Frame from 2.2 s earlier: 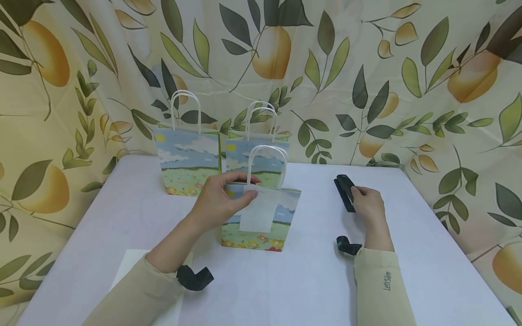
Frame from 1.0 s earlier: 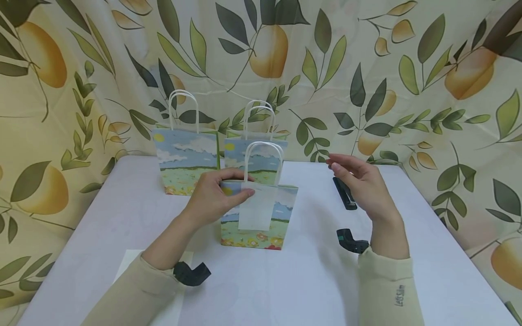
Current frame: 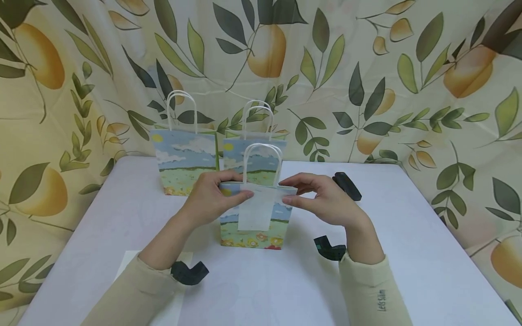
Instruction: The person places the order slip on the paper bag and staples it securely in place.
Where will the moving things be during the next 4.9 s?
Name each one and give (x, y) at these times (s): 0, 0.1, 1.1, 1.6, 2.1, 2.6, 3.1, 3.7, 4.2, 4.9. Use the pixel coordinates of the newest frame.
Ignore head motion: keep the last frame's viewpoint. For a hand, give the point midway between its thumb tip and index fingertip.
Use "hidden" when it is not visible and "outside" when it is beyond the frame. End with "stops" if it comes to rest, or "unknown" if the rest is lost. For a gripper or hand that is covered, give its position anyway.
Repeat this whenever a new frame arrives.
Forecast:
landscape-print paper bag with stapled slip: (256, 216) (256, 215) (256, 216) (256, 216) (254, 217) (272, 207) (292, 198) (311, 193) (321, 183) (319, 176)
left hand: (259, 191) (258, 191) (251, 204) (243, 220) (239, 225) (253, 214) (269, 201) (285, 213) (296, 202) (301, 200)
right hand: (293, 194) (293, 197) (296, 208) (288, 217) (286, 225) (302, 214) (321, 206) (334, 200) (345, 185) (344, 176)

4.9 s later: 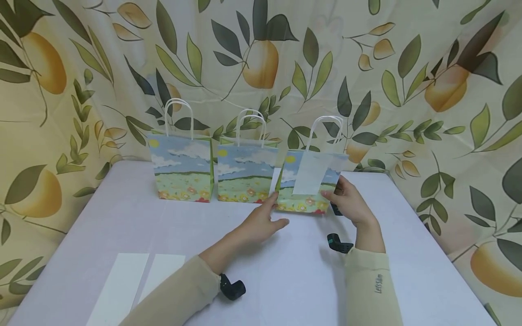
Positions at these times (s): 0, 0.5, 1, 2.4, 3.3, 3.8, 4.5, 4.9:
left hand: (292, 204) (293, 203) (294, 200) (276, 205) (237, 183) (232, 176) (231, 171) (232, 171)
right hand: (333, 182) (332, 180) (331, 179) (354, 161) (308, 165) (290, 171) (281, 177) (286, 175)

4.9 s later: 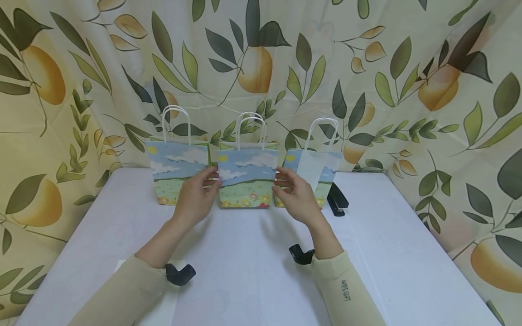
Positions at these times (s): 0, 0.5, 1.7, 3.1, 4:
landscape-print paper bag: (247, 178) (247, 187) (242, 213) stops
left hand: (230, 175) (230, 180) (222, 209) (239, 190) (233, 199)
right hand: (283, 177) (285, 180) (283, 209) (273, 189) (269, 194)

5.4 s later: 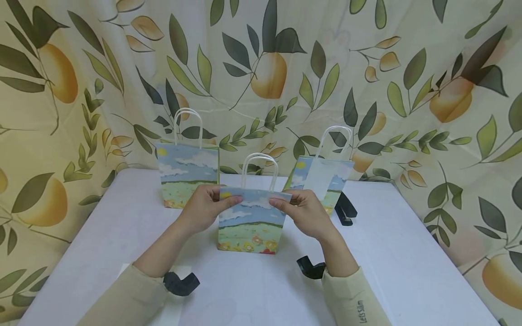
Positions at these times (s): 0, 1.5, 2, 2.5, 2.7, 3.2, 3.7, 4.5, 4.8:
left hand: (236, 204) (235, 197) (231, 194) (231, 194) (232, 195) (235, 205) stops

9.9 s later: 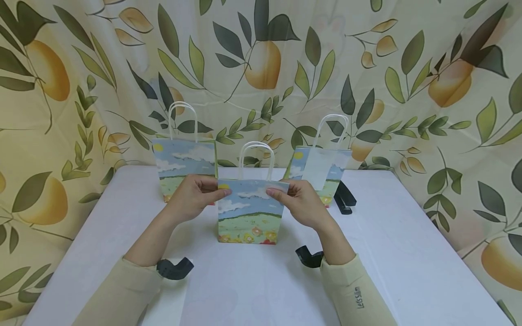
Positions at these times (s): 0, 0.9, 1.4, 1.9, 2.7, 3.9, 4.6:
white paper order slip: (170, 293) (170, 293) (170, 293) (170, 293) (170, 293) (169, 297) (186, 269)
left hand: (231, 198) (228, 197) (230, 200) (229, 199) (216, 211) (186, 267) (194, 238)

